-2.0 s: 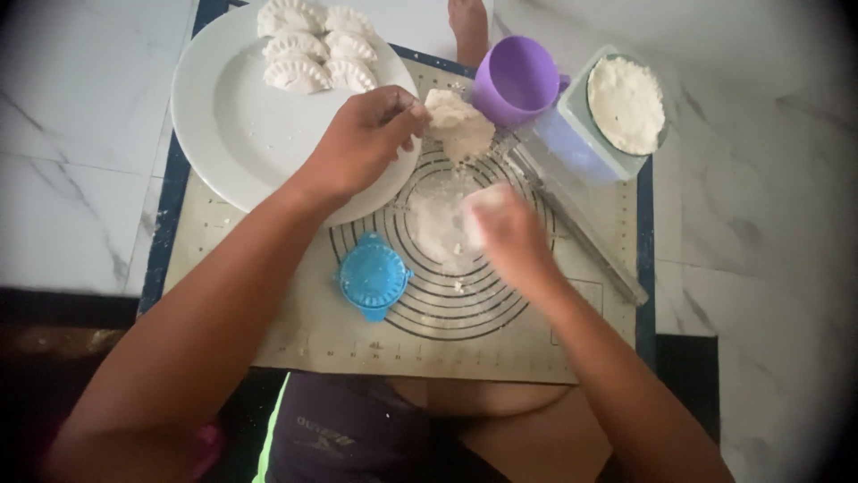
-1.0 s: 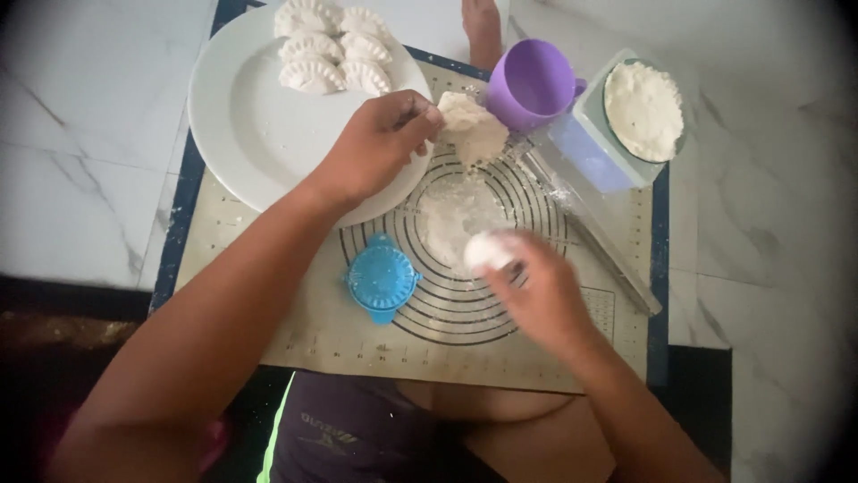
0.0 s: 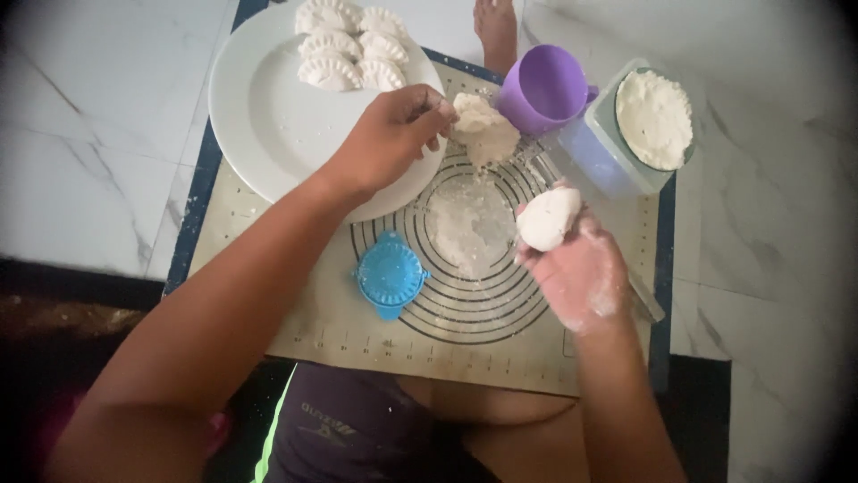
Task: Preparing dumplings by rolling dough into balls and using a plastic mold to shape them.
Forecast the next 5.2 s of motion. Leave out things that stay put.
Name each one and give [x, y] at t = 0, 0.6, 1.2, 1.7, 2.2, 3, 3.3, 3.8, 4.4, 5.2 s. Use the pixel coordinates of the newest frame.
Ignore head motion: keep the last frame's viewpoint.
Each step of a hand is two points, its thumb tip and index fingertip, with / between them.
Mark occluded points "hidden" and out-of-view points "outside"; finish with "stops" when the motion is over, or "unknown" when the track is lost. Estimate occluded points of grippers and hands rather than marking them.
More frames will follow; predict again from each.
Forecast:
smooth white dough ball: [548, 219] [537, 200] [537, 211] [537, 194] [545, 217] [532, 194] [536, 218] [531, 188] [559, 205] [506, 209]
left hand: [446, 114]/[451, 127] [442, 106]/[450, 125] [484, 173]/[484, 173] [483, 169]/[484, 172] [482, 158]/[483, 162] [463, 151]/[468, 158] [467, 150]/[473, 155] stops
right hand: [588, 231]/[559, 185] [556, 181]/[524, 151] [543, 179]/[539, 188] [553, 163]/[534, 156] [555, 164]/[552, 191] [560, 162]/[535, 147] [556, 167]/[538, 193] [565, 159]/[539, 148] [570, 172]/[561, 174] [509, 225]/[506, 200]

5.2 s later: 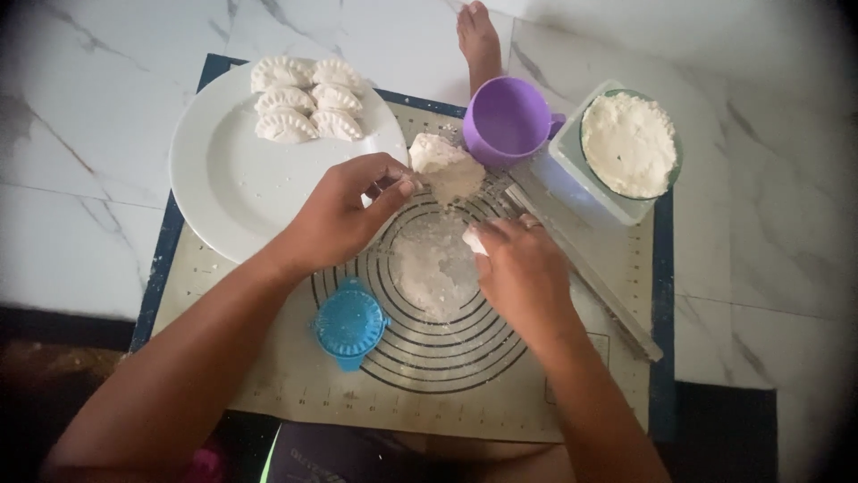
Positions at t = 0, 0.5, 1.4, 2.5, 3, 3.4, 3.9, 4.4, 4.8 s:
smooth white dough ball: [476, 239] [532, 210] [460, 239] [513, 256] [504, 224] [511, 236] [506, 221] [515, 252] [496, 225]
left hand: [407, 184]/[419, 188] [402, 179]/[415, 184] [402, 173]/[410, 179] [399, 169]/[408, 176] stops
right hand: [479, 255]/[476, 229] [524, 208]/[546, 180] [452, 244]/[458, 215] [525, 213]/[504, 219] [547, 194]/[505, 179] [525, 196]/[502, 191] [533, 193]/[507, 176] [527, 196]/[507, 219] [521, 190]/[496, 178]

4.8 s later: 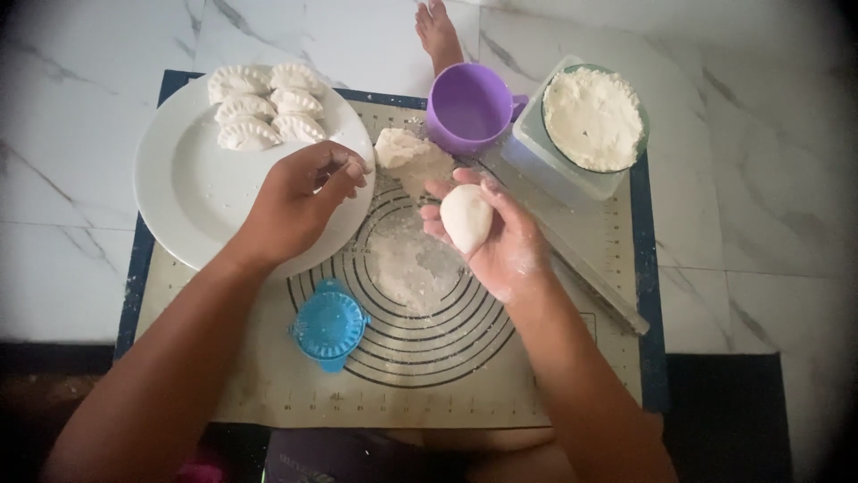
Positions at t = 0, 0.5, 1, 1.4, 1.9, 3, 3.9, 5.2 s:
smooth white dough ball: [465, 217] [487, 249] [483, 225] [487, 248] [495, 238] [493, 242] [490, 224] [438, 221]
left hand: [353, 169]/[366, 173] [355, 166]/[366, 170] [354, 170]/[366, 175] [356, 169]/[367, 175] [355, 171]/[366, 176] [355, 173]/[368, 179] [356, 173]/[367, 178] [380, 200]/[390, 180]
right hand: [485, 179]/[462, 170] [491, 189]/[483, 225] [495, 181]/[475, 184] [496, 187]/[488, 223] [518, 175]/[488, 202] [518, 179]/[500, 213] [522, 170]/[499, 188] [447, 219]/[444, 194]

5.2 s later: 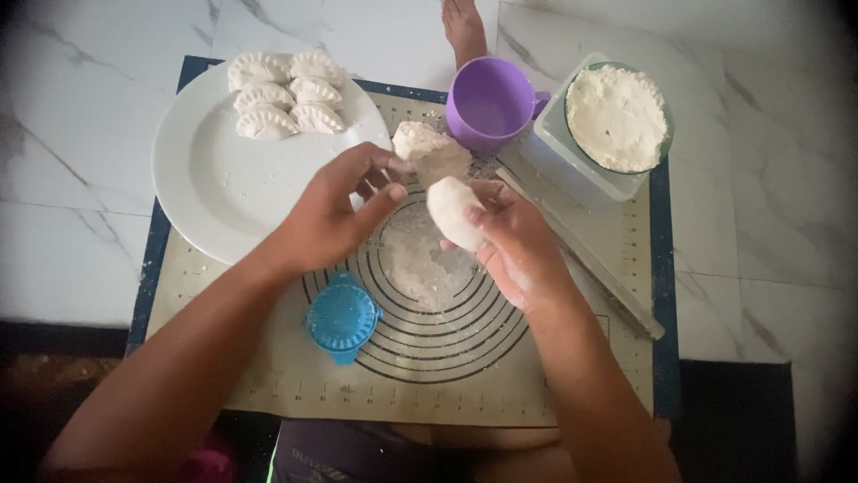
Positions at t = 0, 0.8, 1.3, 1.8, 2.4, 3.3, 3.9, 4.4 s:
smooth white dough ball: [454, 212] [439, 213] [460, 229] [529, 190] [529, 224] [471, 203] [440, 239] [438, 233]
small dough piece: hidden hidden [417, 221] [409, 192] [415, 197] [424, 205] hidden hidden
left hand: [398, 188]/[408, 168] [425, 235]/[421, 188] [426, 241]/[427, 205] [416, 213]/[418, 155] [412, 210]/[438, 198] [424, 217]/[431, 170] [436, 257]/[448, 224] [439, 265]/[448, 223]
right hand: [465, 210]/[462, 184] [429, 234]/[444, 193] [441, 242]/[450, 206] [551, 172]/[529, 156] [553, 169]/[537, 204] [458, 227]/[478, 167] [418, 256]/[439, 214] [421, 250]/[437, 210]

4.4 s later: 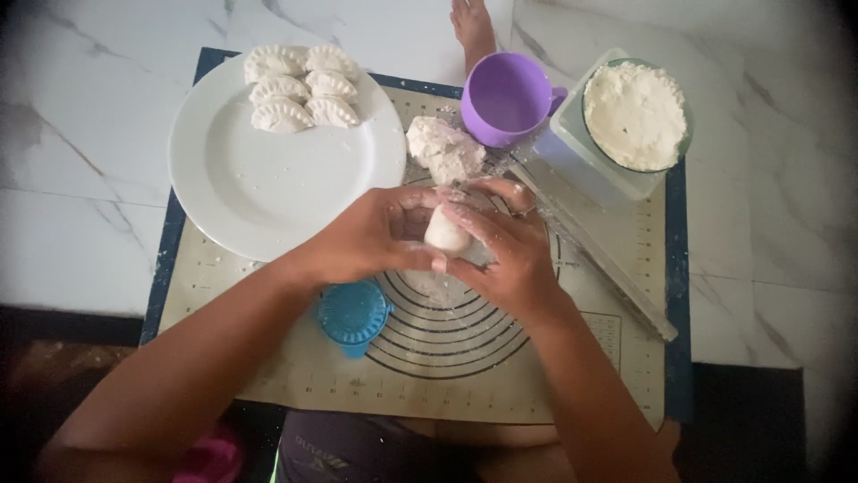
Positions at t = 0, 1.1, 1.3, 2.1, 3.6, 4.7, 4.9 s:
smooth white dough ball: [448, 229] [444, 234] [443, 235] [440, 237] [451, 204] [542, 222] [544, 229]
left hand: [448, 261]/[458, 220] [444, 258]/[452, 229] [446, 257]/[452, 231] [445, 256]/[449, 233] [448, 233]/[433, 162] [401, 158]/[414, 157] [403, 160]/[415, 158]
right hand: [430, 246]/[447, 205] [422, 258]/[438, 208] [421, 260]/[438, 208] [415, 261]/[435, 208] [459, 218]/[467, 180] [572, 177]/[546, 195] [567, 173]/[547, 214]

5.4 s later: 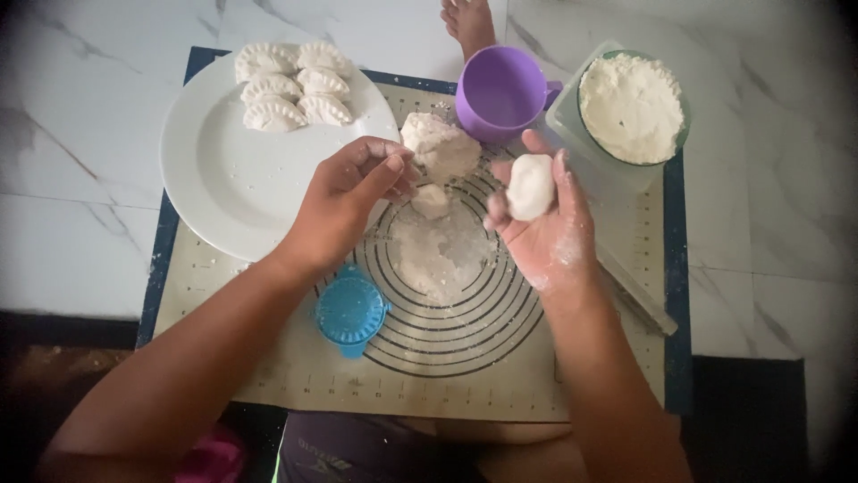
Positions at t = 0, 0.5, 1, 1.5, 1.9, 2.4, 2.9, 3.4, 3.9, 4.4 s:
smooth white dough ball: [530, 186] [534, 204] [530, 217] [522, 209] [537, 242] [518, 196] [547, 232] [528, 190] [522, 184] [545, 223]
right hand: [566, 152]/[525, 140] [555, 161]/[535, 166] [537, 163]/[525, 187] [542, 163]/[521, 166] [549, 167]/[546, 223] [546, 153]/[509, 153] [558, 164]/[550, 208] [545, 166]/[524, 150] [550, 159]/[527, 150] [588, 156]/[551, 193]

